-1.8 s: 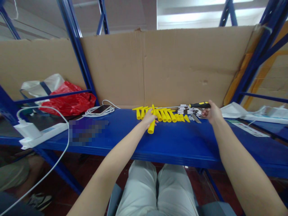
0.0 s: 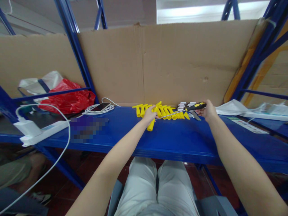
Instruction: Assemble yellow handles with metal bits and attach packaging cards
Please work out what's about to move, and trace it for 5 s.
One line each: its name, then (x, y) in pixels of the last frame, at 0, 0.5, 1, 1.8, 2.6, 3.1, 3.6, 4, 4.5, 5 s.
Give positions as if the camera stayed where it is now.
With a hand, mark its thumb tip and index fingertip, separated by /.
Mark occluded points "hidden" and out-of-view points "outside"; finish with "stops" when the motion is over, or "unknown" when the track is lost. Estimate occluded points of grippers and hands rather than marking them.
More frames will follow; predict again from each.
black and yellow screwdriver: (186, 110) (180, 112) (174, 119) (173, 120) stops
black and white packaging card: hidden hidden hidden hidden hidden (201, 110) (201, 110) (202, 105) (206, 94) (168, 102)
left hand: (157, 114)/(155, 105) (156, 114)/(156, 106) (157, 114)/(155, 107) (158, 115)/(156, 109) (161, 118)/(157, 109) (161, 119)/(158, 109) (160, 117)/(158, 106) (160, 117)/(158, 106) (158, 116)/(158, 106) (161, 111)/(162, 105)
right hand: (202, 100)/(195, 103) (191, 105)/(190, 107) (182, 119)/(185, 117) (182, 124)/(186, 121) (181, 119)/(186, 121) (199, 112)/(201, 110) (193, 113)/(195, 110) (200, 110)/(200, 108) (206, 102)/(207, 96) (178, 105)/(177, 104)

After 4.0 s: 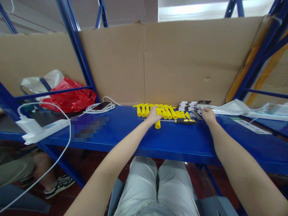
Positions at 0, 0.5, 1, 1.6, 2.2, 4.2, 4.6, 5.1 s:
yellow scraper with blade: (158, 120) (158, 120) (158, 120) (158, 120) (158, 120) (150, 110) (148, 109) (146, 107)
black and white packaging card: (204, 105) (208, 94) (169, 102) (170, 103) (169, 105) (169, 110) (167, 108) (168, 105)
left hand: (160, 117)/(159, 106) (159, 115)/(158, 105) (161, 110)/(163, 105) (161, 110)/(163, 110) (157, 111)/(159, 112) (148, 105)/(149, 104) (145, 104)/(145, 104) (143, 103)/(144, 103)
right hand: (201, 110)/(201, 108) (208, 101)/(208, 96) (179, 105)/(178, 103) (174, 108)/(175, 103) (173, 110)/(176, 109) (174, 108)/(176, 110) (173, 111)/(177, 111) (176, 109)/(175, 108)

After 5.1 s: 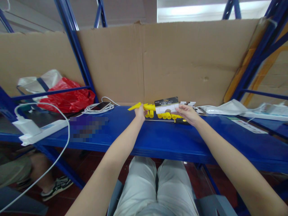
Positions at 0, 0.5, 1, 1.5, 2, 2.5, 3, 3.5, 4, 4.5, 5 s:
yellow scraper with blade: (145, 107) (153, 108) (155, 109) (161, 114) (164, 121) (169, 119) (172, 119) (173, 121) (168, 123) (166, 122) (166, 122)
black and white packaging card: (167, 106) (158, 103) (159, 105) (157, 106) (159, 105) (162, 103) (164, 105) (164, 108) stops
left hand: (143, 104)/(143, 103) (147, 104)/(148, 105) (148, 103)/(149, 105) (155, 105)/(156, 106) (161, 108)/(160, 107) (155, 103)/(156, 105) (159, 108)/(157, 108) (160, 109)/(157, 109) (159, 106)/(154, 105) (163, 108)/(164, 107) (165, 113)/(166, 105)
right hand: (175, 109)/(174, 108) (164, 104)/(166, 104) (165, 106)/(167, 106) (163, 108)/(165, 107) (165, 107)/(166, 107) (167, 105)/(170, 106) (172, 107)/(173, 106) stops

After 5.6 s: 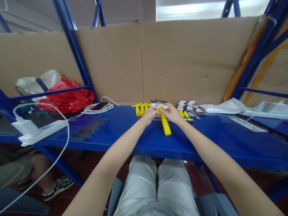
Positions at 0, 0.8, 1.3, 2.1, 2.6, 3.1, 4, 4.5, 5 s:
yellow scraper with blade: (164, 120) (174, 118) (241, 115) (248, 121) (256, 126) hidden hidden (255, 125) (252, 125)
black and white packaging card: (159, 104) (164, 100) (227, 101) (233, 112) (236, 113) hidden hidden (235, 113) (235, 113)
left hand: (161, 113)/(159, 101) (161, 115)/(160, 98) (161, 114)/(160, 100) (162, 117)/(163, 103) (162, 117)/(165, 105) (162, 118)/(168, 112) (161, 117)/(166, 113) (160, 117)/(164, 113) (161, 120)/(161, 116)
right hand: (161, 109)/(162, 105) (167, 109)/(163, 105) (230, 109)/(227, 105) (235, 118)/(232, 117) (236, 119)/(233, 118) unknown

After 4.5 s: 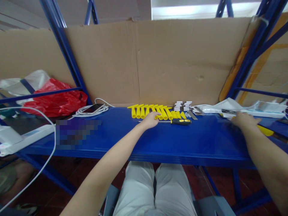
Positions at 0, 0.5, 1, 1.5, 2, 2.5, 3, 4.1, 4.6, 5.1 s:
yellow scraper handle: (168, 113) (168, 113) (168, 113) (171, 113) (174, 107) (176, 104) (160, 108) (156, 116) (155, 117) (154, 117)
left hand: (156, 119)/(161, 115) (158, 122)/(158, 117) (159, 122)/(158, 117) (160, 122)/(160, 118) (160, 122)/(160, 118) (160, 121)/(160, 117) (155, 105)/(157, 105) (160, 115)/(160, 109) (159, 118)/(160, 114) (159, 118)/(159, 115)
right hand: (232, 115)/(234, 114) (190, 102)/(189, 102) (174, 117)/(171, 114) (174, 110)/(171, 109) (180, 105)/(176, 103) (186, 100)/(181, 99) (168, 108)/(162, 106) (172, 107)/(170, 106) (170, 108)/(165, 108) (167, 113)/(161, 112)

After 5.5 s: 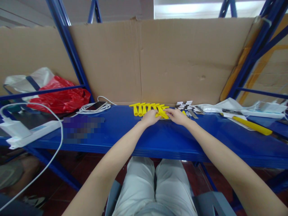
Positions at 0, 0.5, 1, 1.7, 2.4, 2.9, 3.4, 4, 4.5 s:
metal scraper blade: (194, 115) (194, 115) (194, 115) (192, 112) (181, 105) (163, 109) stops
right hand: (167, 113)/(161, 111) (193, 108)/(192, 108) (191, 114)/(197, 113) (189, 110)/(196, 112) (181, 107)/(183, 109) (166, 110)/(169, 113) (166, 112)/(168, 115) stops

